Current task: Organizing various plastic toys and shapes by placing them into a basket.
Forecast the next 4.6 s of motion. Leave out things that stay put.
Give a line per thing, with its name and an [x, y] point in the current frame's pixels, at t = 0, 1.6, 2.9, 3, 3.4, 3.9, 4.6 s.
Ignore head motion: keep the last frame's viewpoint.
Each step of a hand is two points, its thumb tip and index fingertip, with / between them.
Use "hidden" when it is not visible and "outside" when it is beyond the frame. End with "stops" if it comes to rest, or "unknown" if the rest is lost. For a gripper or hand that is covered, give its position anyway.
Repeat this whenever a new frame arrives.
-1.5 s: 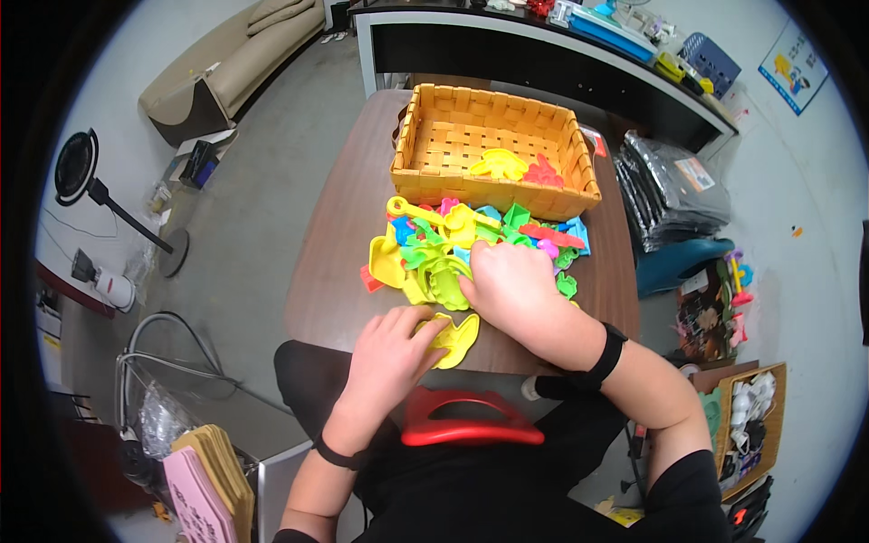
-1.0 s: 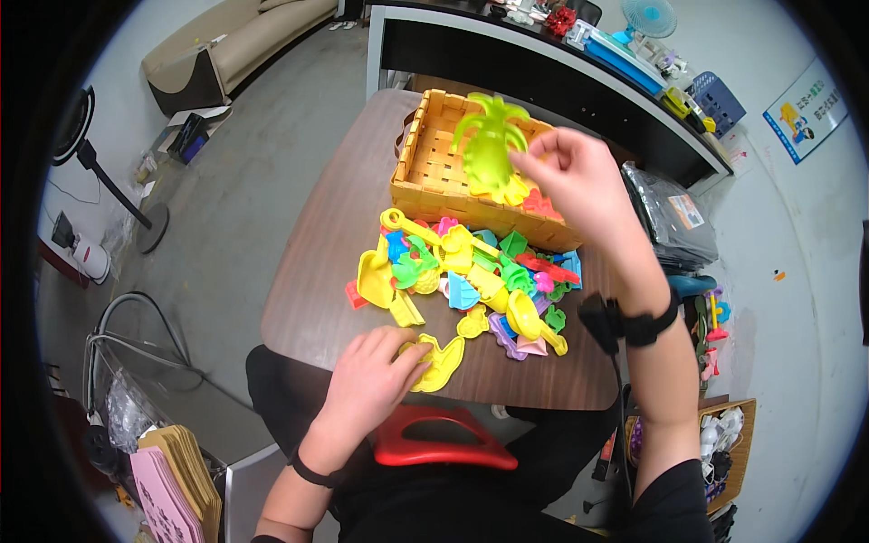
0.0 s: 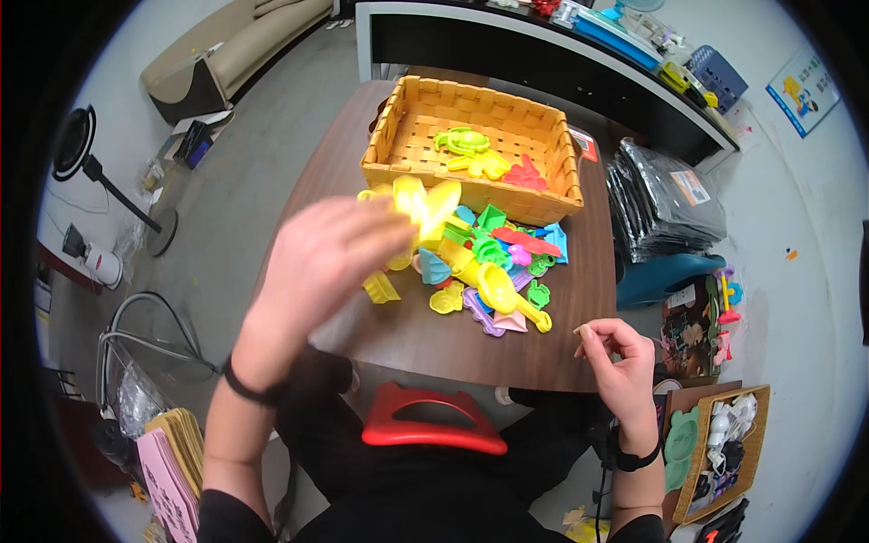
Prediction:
yellow winged insect mold: [425, 206] [423, 129] stops
round yellow cup mold: [434, 266] [434, 266] [351, 222] [347, 216] [405, 263] [425, 144] [437, 126]
green outline cutter: hidden hidden [336, 214] [328, 210] [400, 238] [423, 120] [392, 126]
small green shovel: hidden hidden [364, 207] [356, 198] [439, 244] [450, 124] [450, 99]
left hand: [352, 271]/[356, 243] [340, 258]/[346, 213] [318, 221]/[324, 186] [317, 215]/[318, 183] [353, 242]/[352, 208] [405, 140]/[404, 121] [359, 136]/[363, 113]
right hand: [573, 331]/[574, 331] [489, 387]/[492, 382] [487, 385]/[490, 382] [486, 384]/[489, 382] [455, 319]/[463, 302] [416, 144]/[427, 132] [404, 110]/[419, 103]

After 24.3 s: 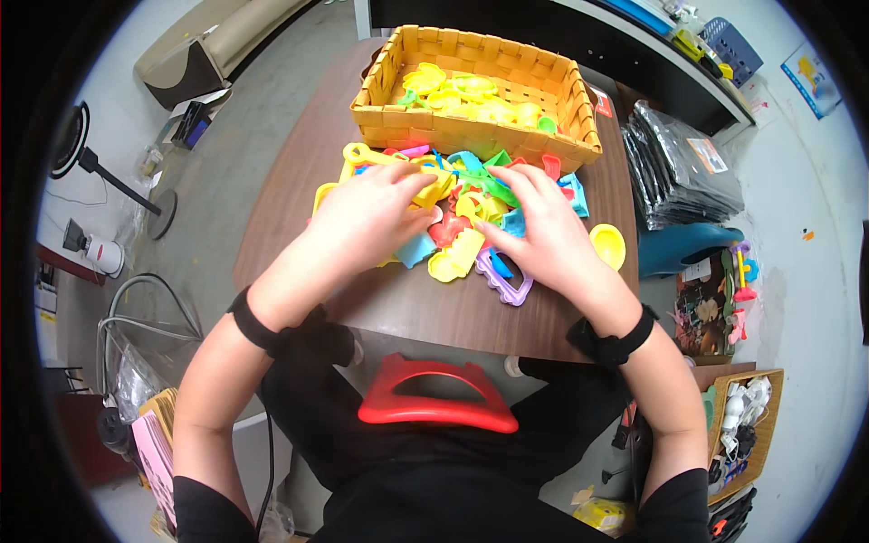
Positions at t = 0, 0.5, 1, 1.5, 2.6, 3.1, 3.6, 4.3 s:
green crab mold: [494, 187] [511, 185] [532, 173] [535, 187] [586, 128] [566, 194] [575, 213] [601, 103]
small blue mold: hidden hidden hidden hidden [573, 161] [531, 221] hidden hidden
left hand: [417, 217]/[408, 179] [445, 213]/[437, 185] unknown

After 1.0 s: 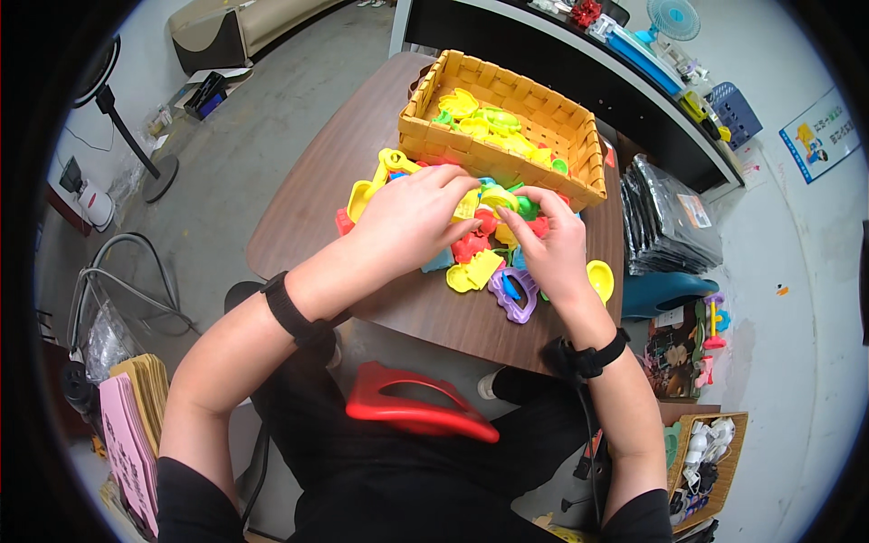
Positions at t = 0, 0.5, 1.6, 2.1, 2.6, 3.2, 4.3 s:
green crab mold: [527, 208] [529, 222] [583, 173] [557, 232] [564, 250] [602, 151] [532, 135]
small blue mold: hidden hidden [563, 203] [517, 254] hidden hidden [471, 99]
right hand: [476, 224]/[489, 206] [493, 233]/[507, 212] [564, 197]/[573, 183] [523, 242]/[534, 220] [516, 242]/[530, 216] [566, 165]/[575, 143] [493, 244]/[510, 221]

